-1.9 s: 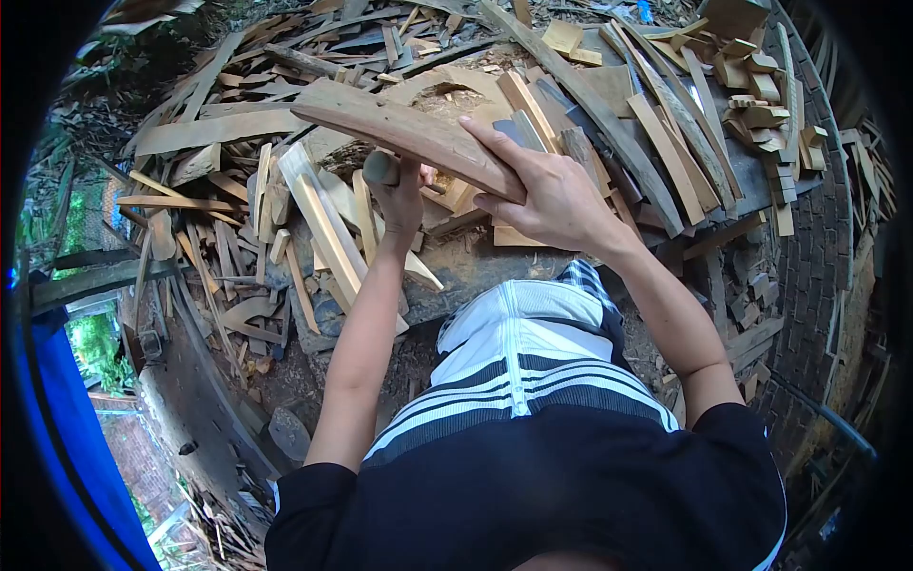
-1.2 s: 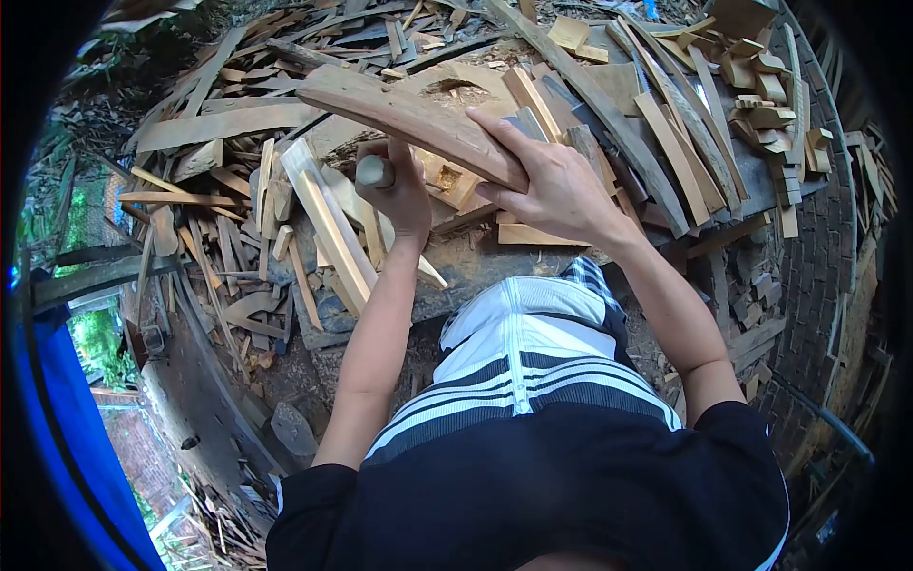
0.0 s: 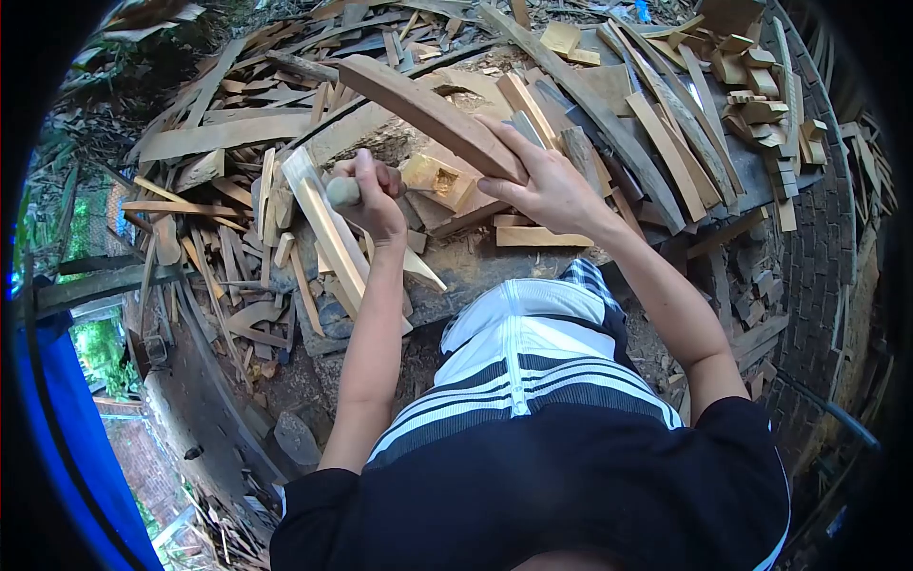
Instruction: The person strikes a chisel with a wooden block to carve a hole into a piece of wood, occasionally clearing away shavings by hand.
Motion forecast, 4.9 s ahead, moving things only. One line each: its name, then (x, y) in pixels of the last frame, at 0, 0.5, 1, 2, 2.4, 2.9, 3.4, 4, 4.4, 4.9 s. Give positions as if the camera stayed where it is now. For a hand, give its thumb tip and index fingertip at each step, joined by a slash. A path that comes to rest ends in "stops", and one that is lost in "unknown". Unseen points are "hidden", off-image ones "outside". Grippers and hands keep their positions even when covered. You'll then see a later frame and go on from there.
long wooden striking block: (432, 116) (309, 134) (358, 170) (313, 88) (350, 152) (303, 143) (398, 112) (435, 114) (337, 127) (407, 104)
chisel with round handle: (354, 190) (366, 195) (378, 200) hidden hidden (369, 180) (333, 205) (366, 152) (354, 156) (339, 162)
left hand: (359, 150)/(365, 174) (415, 145)/(413, 142) (402, 162)/(404, 157) (433, 141)/(427, 131) (422, 146)/(403, 137) (395, 153)/(388, 142) (322, 171)/(340, 186) (379, 115)/(380, 136) (409, 131)/(403, 127) (345, 123)/(349, 146)
right hand: (482, 187)/(485, 123) (435, 206)/(386, 98) (460, 213)/(413, 139) (435, 180)/(423, 47) (444, 205)/(408, 124) (422, 201)/(364, 121) (442, 178)/(444, 118) (478, 174)/(486, 120) (430, 173)/(394, 91) (463, 174)/(461, 106)

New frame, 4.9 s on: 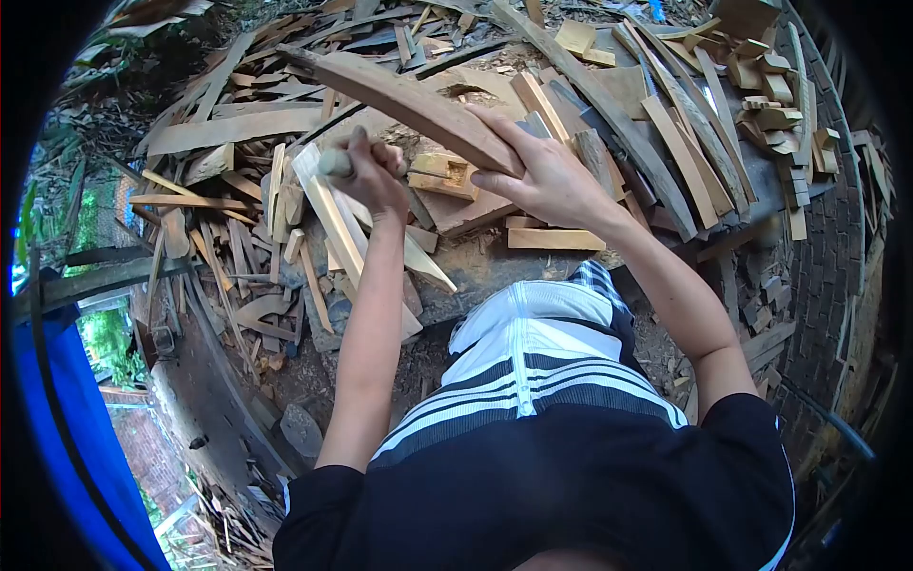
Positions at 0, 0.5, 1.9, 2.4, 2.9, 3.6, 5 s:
long wooden striking block: (421, 108) (413, 35) (421, 71) (387, 101) (394, 82) (411, 103) (559, 150)
chisel with round handle: (351, 166) (406, 131) (404, 135) (369, 177) (392, 155) (369, 163) (401, 183)
left hand: (357, 126)/(361, 149) (429, 113)/(432, 122) (429, 106)/(427, 128) (380, 140)/(388, 155) (410, 121)/(408, 144) (384, 123)/(383, 146) (411, 140)/(414, 166)
right hand: (478, 182)/(476, 111) (459, 136)/(456, 12) (478, 159)/(481, 88) (470, 180)/(453, 100) (480, 174)/(474, 89) (483, 174)/(476, 96) (570, 191)/(590, 159)

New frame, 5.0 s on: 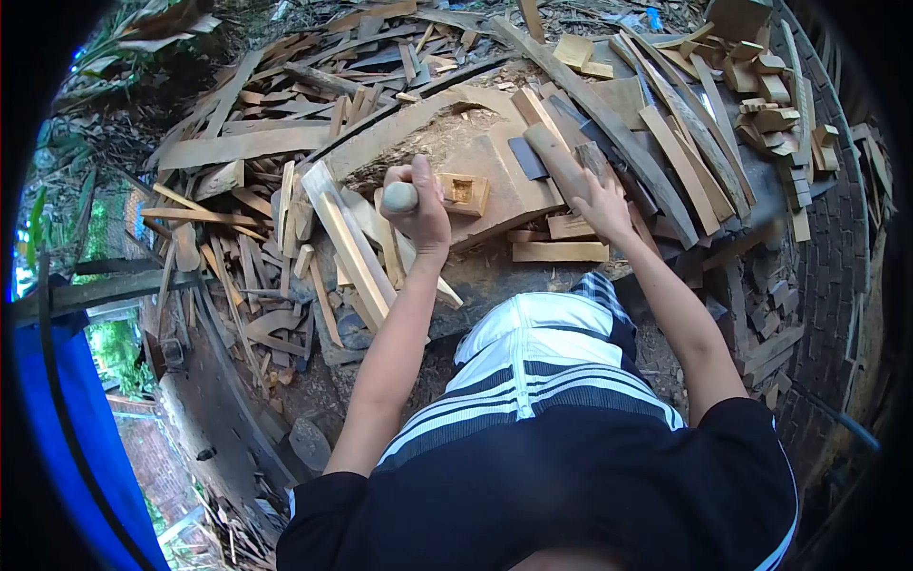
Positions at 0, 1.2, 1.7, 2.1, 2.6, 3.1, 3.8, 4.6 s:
long wooden striking block: (559, 164) (581, 174) (581, 174) (576, 172) (582, 174) (577, 131) (376, 79) (469, 78)
chisel with round handle: (405, 198) (334, 215) (394, 190) (407, 171) (385, 164) (411, 150) (413, 156) (428, 147)
small yellow wood piece with square hole: (459, 194) (490, 169) (474, 186) stops
left hand: (414, 157)/(418, 183) (299, 183)/(326, 204) (402, 147)/(405, 172) (426, 134)/(424, 152) (384, 127)/(395, 153) (433, 123)/(431, 142) (432, 141)/(433, 143) (449, 124)/(450, 147)
right hand: (572, 203)/(590, 171) (503, 203)/(526, 182) (508, 197)/(518, 168) (582, 206)/(597, 182) (587, 189)/(588, 198) (575, 173)/(584, 163) (461, 140)/(429, 68) (510, 157)/(509, 86)

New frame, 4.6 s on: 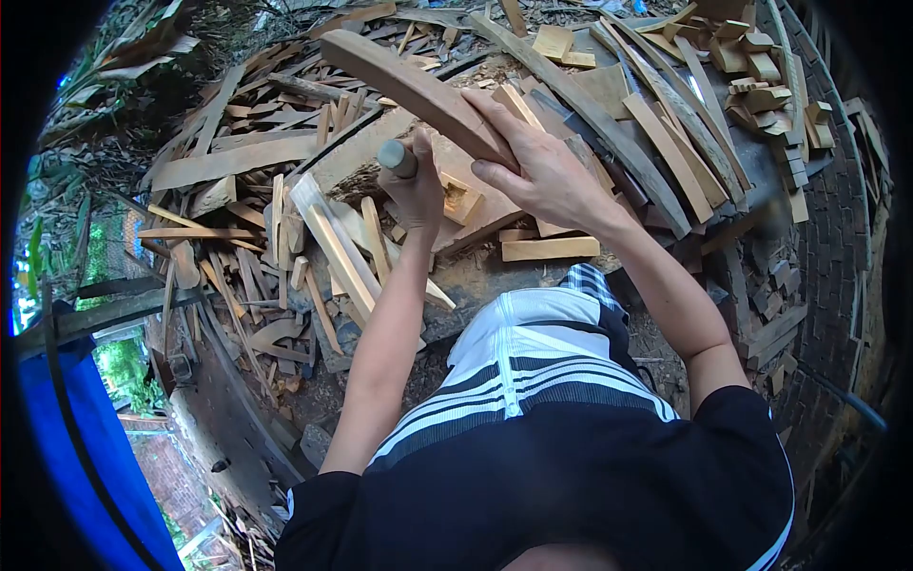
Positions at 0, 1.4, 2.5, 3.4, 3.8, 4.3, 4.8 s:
long wooden striking block: (421, 96) (362, 168) (312, 60) (365, 164) (423, 115) (353, 73) (361, 162)
chisel with round handle: (401, 160) hidden (394, 183) (340, 187) (343, 196) (405, 179) (391, 176)
left hand: (420, 134)/(423, 157) (374, 139)/(377, 143) (420, 164)/(417, 167) (350, 162)/(358, 173) (331, 164)/(345, 186) (423, 154)/(425, 165) (401, 158)/(396, 155)
right hand: (478, 168)/(472, 94) (435, 207)/(395, 139) (422, 178)/(390, 49) (435, 213)/(403, 144) (468, 183)/(466, 109) (439, 185)/(424, 69) (438, 203)/(385, 121)

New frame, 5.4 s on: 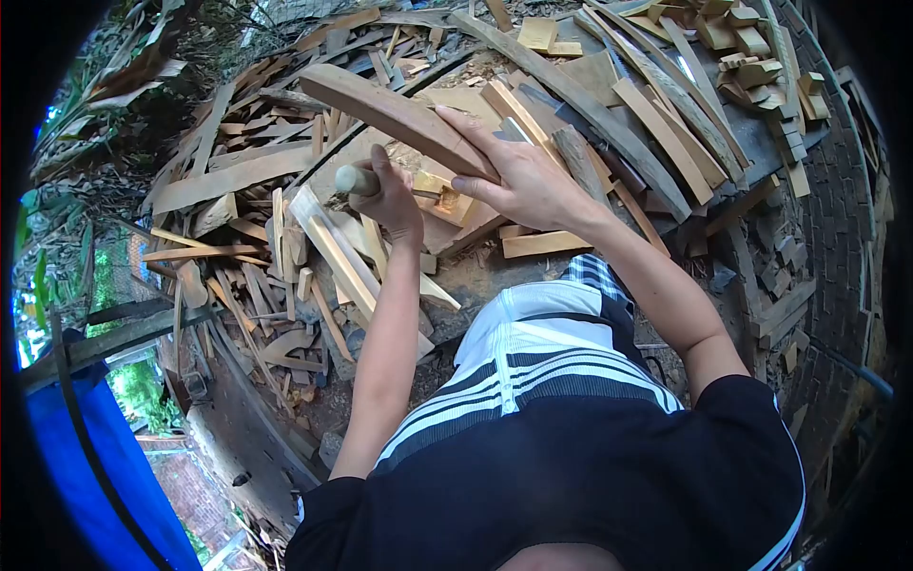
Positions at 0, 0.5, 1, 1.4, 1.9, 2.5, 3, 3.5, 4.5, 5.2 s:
long wooden striking block: (402, 118) (313, 113) (337, 156) (300, 149) (330, 185) (367, 157) (327, 134) (289, 181) (311, 123) (297, 157)
chisel with round handle: (364, 181) (367, 186) (371, 190) (373, 193) (353, 204) (331, 217) (366, 188) (372, 183) (384, 174) (358, 189)
left hand: (376, 146)/(384, 167) (423, 157)/(421, 148) (417, 151)/(411, 144) (392, 157)/(395, 148) (375, 165)/(379, 155) (315, 187)/(331, 206) (383, 157)/(385, 165) (368, 180)/(371, 162) (390, 150)/(396, 149) (381, 170)/(376, 170)
right hand: (457, 185)/(449, 109) (422, 189)/(391, 74) (432, 196)/(381, 128) (403, 191)/(350, 117) (407, 214)/(366, 152) (431, 206)/(405, 137) (414, 198)/(386, 105) (373, 222)/(334, 147) (412, 194)/(382, 94) (395, 204)/(349, 123)

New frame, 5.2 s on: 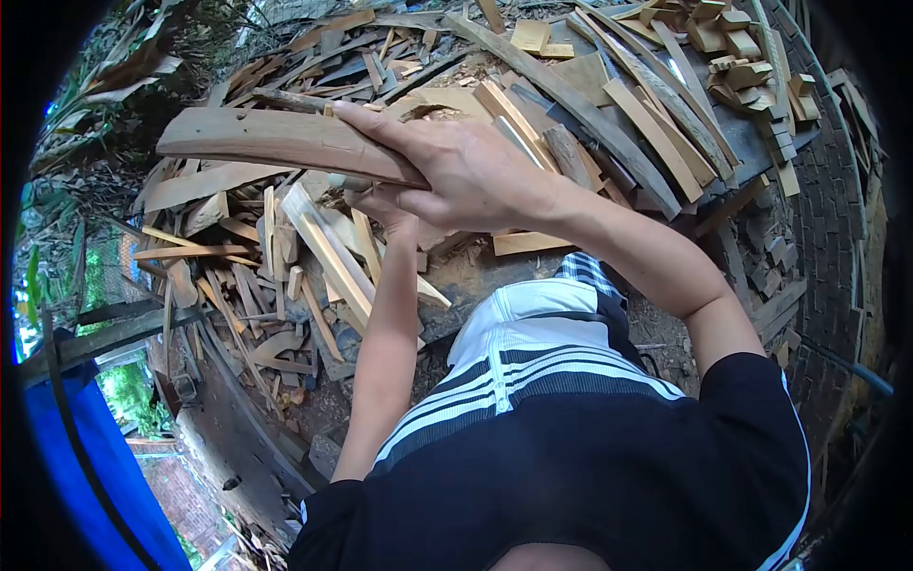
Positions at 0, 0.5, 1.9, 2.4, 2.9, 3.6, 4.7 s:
long wooden striking block: (295, 140) (382, 122) (404, 112) (297, 118) (347, 239) (415, 115) (337, 216)
chisel with round handle: (351, 183) (341, 189) (367, 184) (377, 194) (383, 198) (392, 204) hidden
left hand: (375, 164)/(369, 165) (330, 158)/(345, 178) (381, 148)/(388, 167) (390, 166)/(391, 173) (395, 183)/(402, 185) (404, 165)/(409, 187) (378, 194)/(375, 191)
right hand: (389, 188)/(348, 109) (439, 175)/(429, 104) (456, 168)/(449, 103) (410, 199)/(375, 93) (443, 243)/(370, 192) (463, 181)/(463, 120) (427, 249)/(375, 181)

